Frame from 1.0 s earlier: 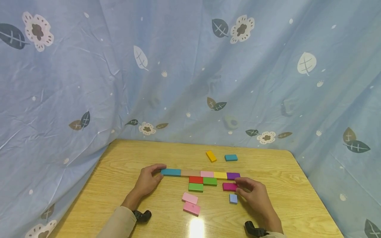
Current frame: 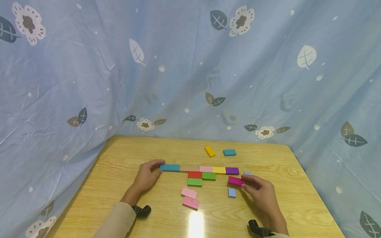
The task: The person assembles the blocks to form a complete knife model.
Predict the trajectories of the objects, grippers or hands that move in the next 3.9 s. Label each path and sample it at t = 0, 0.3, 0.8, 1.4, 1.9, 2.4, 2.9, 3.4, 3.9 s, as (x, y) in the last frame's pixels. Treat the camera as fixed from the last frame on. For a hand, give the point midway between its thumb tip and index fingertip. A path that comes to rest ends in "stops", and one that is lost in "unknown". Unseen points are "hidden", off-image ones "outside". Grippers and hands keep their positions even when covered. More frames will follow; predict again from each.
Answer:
magenta rectangular block: (236, 181) (232, 181) (215, 182) (210, 183) stops
right hand: (243, 183) (240, 182) (222, 182) (216, 183) (214, 183) (213, 183) (213, 183) (215, 184) (207, 194)

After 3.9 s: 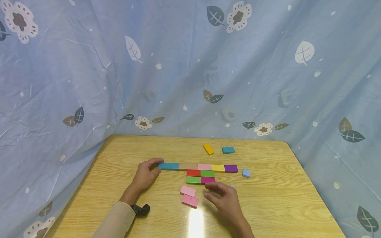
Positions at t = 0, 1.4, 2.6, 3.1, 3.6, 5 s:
right hand: (206, 192) (200, 194) (199, 189) (198, 189) (196, 189) (215, 192)

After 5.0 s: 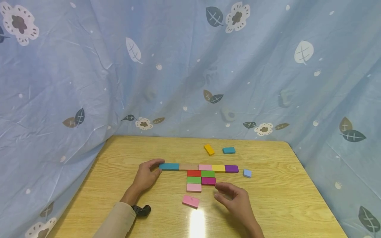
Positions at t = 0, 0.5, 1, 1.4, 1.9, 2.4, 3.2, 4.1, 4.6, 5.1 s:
pink rectangular block: (190, 202) (190, 202) (190, 202) (194, 202) (221, 193) (221, 188) (210, 188) stops
left hand: (163, 167) (164, 167) (164, 166) (181, 176) (195, 186) (195, 189) (195, 189) (195, 189) (197, 190) (204, 192)
right hand: (216, 192) (200, 202) (195, 205) (201, 202) (227, 196) (227, 189) (216, 188) (214, 188) (214, 187) (221, 182)

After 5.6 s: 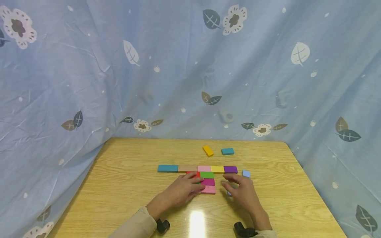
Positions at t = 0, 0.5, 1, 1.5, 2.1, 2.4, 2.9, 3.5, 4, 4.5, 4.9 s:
short teal rectangular block: (227, 151) (227, 151) (227, 151) (227, 152) (229, 153) (236, 161) (242, 173) (235, 176) (229, 174) (223, 176) (221, 177)
right hand: (224, 182) (237, 162) (235, 151) (233, 151) (236, 152) (243, 161) (249, 173) (241, 175) (236, 173) (229, 175) (227, 175)

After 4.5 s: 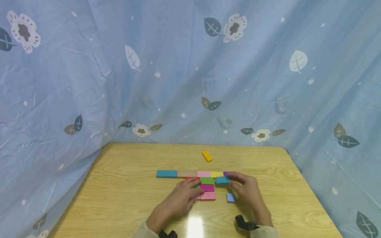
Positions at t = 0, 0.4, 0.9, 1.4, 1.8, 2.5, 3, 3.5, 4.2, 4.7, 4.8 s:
orange-yellow rectangular block: (207, 156) (207, 156) (207, 156) (207, 156) (207, 156) (207, 156) (207, 156) (207, 156) (208, 156) (220, 160) (224, 164)
right hand: (229, 180) (226, 180) (225, 181) (224, 182) (224, 182) (223, 181) (223, 168) (214, 157) (210, 158) (225, 162) (228, 166)

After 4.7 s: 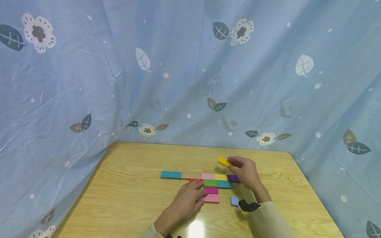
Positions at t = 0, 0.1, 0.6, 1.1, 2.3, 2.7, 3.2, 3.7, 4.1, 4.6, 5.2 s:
orange-yellow rectangular block: (224, 162) (228, 167) (231, 186) (227, 191) stops
right hand: (229, 164) (232, 168) (235, 188) (232, 193) (229, 193) (226, 193) (226, 192) (250, 178) (257, 180) (254, 183) (255, 182)

